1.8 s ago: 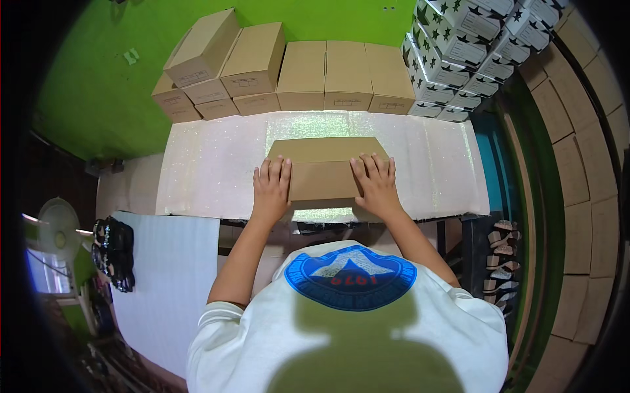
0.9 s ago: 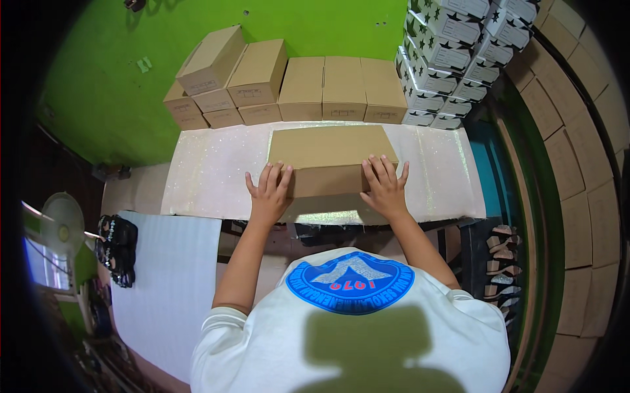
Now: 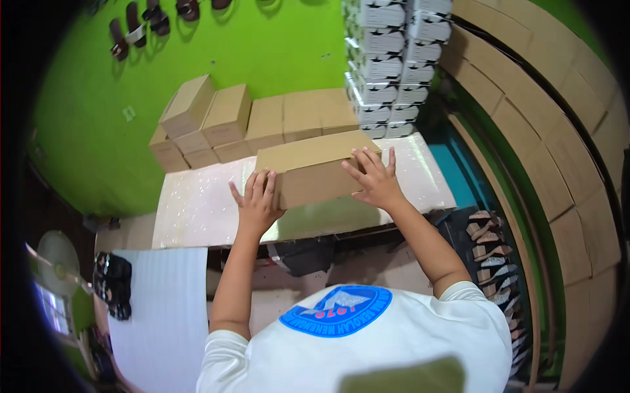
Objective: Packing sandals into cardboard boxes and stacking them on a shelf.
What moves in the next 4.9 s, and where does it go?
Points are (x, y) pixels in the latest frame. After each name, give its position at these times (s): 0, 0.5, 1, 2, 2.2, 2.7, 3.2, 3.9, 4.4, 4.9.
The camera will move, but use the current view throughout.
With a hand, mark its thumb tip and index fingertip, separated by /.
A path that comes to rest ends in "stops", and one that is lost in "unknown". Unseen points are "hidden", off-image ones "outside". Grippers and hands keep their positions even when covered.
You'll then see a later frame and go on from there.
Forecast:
brown cardboard shoe box: (317, 169) (381, 143) (594, 105) hidden hidden hidden hidden hidden hidden hidden
left hand: (283, 208)/(271, 172) (324, 202)/(317, 157) (461, 56)/outside unknown
right hand: (356, 195)/(343, 164) (429, 177)/(429, 134) unknown

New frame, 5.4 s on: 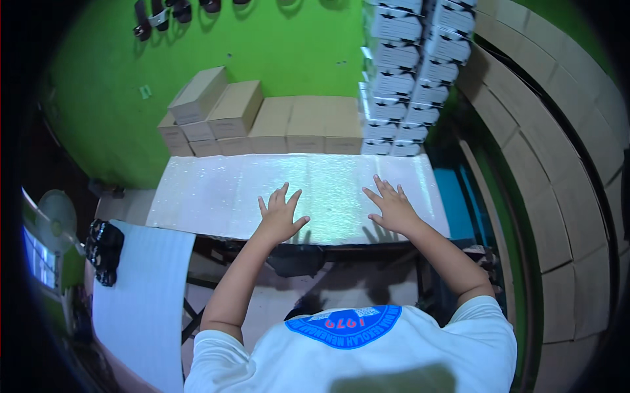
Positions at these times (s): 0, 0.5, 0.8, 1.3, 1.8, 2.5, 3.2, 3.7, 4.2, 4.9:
brown cardboard shoe box: (235, 109) (235, 109) (235, 109) (235, 109) (236, 109) (253, 135) (297, 185) stops
left hand: (307, 219)/(297, 191) (255, 191)/(245, 174) (237, 168)/(225, 154) (231, 145)/(219, 128) (237, 137)/(218, 124) (244, 176)/(232, 164) (257, 192)/(246, 185) (258, 202)/(252, 196) (275, 176)/(263, 156) (259, 183)/(255, 168)
right hand: (372, 217)/(365, 188) (311, 203)/(304, 179) (275, 170)/(277, 152) (241, 122)/(258, 117) (242, 119)/(261, 120) (269, 162)/(284, 147) (335, 175)/(328, 173) (352, 188)/(348, 194) (328, 174)/(337, 158) (348, 180)/(350, 170)

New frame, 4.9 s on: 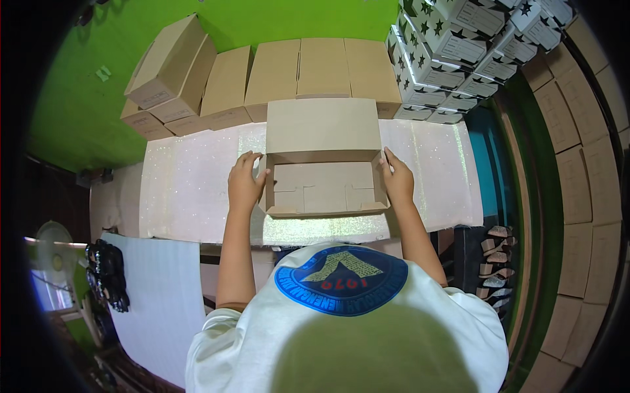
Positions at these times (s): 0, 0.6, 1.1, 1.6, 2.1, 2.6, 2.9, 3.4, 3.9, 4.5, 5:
left hand: (267, 172)/(258, 151) (270, 182)/(264, 155) (284, 187)/(260, 159) (292, 226)/(296, 211) (296, 218)/(291, 215) (295, 215)/(289, 209) (283, 226)/(275, 206) (288, 280)/(283, 262) (295, 334)/(291, 321) (255, 367)/(249, 355) (209, 374)/(202, 364)
right hand: (384, 161)/(385, 146) (376, 176)/(379, 150) (371, 187)/(379, 157) (369, 220)/(365, 210) (365, 210)/(368, 207) (365, 209)/(368, 205) (366, 216)/(370, 201) (338, 289)/(337, 276) (327, 334)/(325, 324) (283, 367)/(282, 358) (247, 376)/(244, 369)

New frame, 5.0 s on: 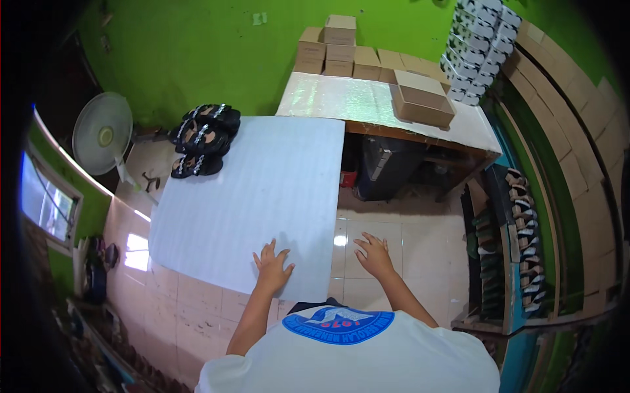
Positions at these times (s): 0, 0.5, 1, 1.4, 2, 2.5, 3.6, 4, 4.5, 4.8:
pair of black sandals with jeweled straps: (197, 166) (197, 166) (197, 166) (197, 169) (224, 207) (336, 225) (453, 148) (449, 115) (432, 96) (430, 97)
left hand: (294, 267)/(290, 252) (226, 220)/(223, 205) (186, 187)/(179, 162) (184, 195)/(182, 171) (207, 234)/(202, 206) (286, 236)/(283, 200) (405, 163)/(406, 132) (408, 131)/(406, 105) (400, 112)/(393, 94) (401, 110)/(385, 86)
right hand: (357, 252)/(357, 241) (292, 221)/(291, 210) (227, 186)/(239, 161) (224, 188)/(234, 163) (262, 230)/(269, 200) (369, 253)/(385, 220) (462, 186)/(473, 160) (459, 148)/(465, 126) (444, 119)/(444, 105) (443, 123)/(450, 107)

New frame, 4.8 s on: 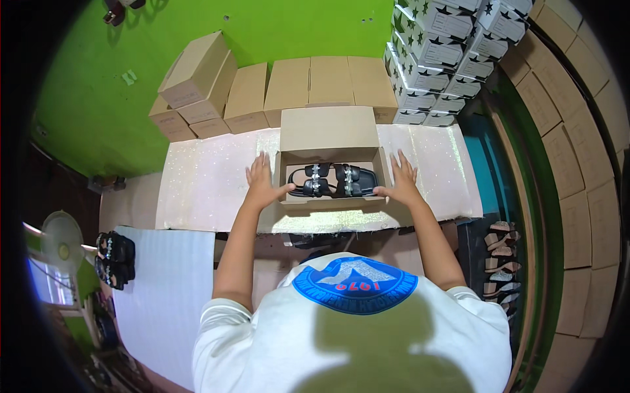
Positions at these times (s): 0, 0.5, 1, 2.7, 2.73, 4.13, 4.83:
brown cardboard shoe box: (331, 173) (333, 175) (323, 179) (320, 178) (320, 178) (322, 180) (317, 163)
left hand: (294, 193)/(267, 153) (295, 197)/(283, 172) (285, 205)/(274, 178) (308, 199)/(307, 183) (308, 200)/(308, 184) (294, 209)/(278, 185) (284, 152)/(265, 139)
right hand: (373, 194)/(392, 155) (368, 208)/(386, 166) (363, 201)/(369, 175) (337, 197)/(336, 187) (337, 199)/(336, 188) (360, 203)/(370, 177) (355, 151)/(354, 132)

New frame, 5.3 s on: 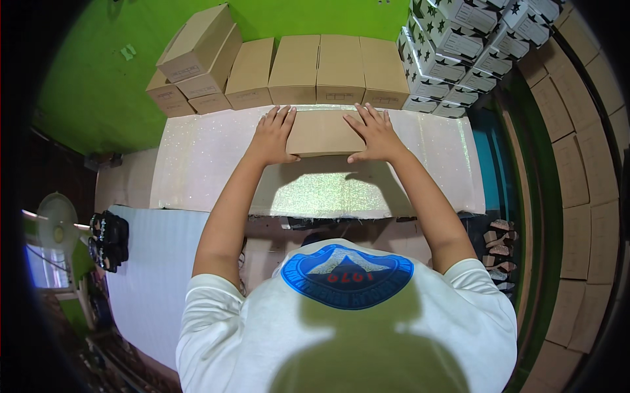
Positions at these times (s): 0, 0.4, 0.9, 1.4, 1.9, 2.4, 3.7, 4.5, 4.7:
brown cardboard shoe box: (324, 133) (325, 129) (323, 151) (336, 159) (429, 134) hidden hidden hidden hidden
left hand: (297, 159)/(293, 110) (295, 152)/(293, 106) (286, 176)/(289, 132) (290, 187)/(293, 146) (341, 166)/(372, 109) unknown
right hand: (350, 158)/(347, 116) (357, 150)/(346, 112) (367, 173)/(348, 140) (379, 185)/(362, 155) (472, 181)/(477, 148) unknown

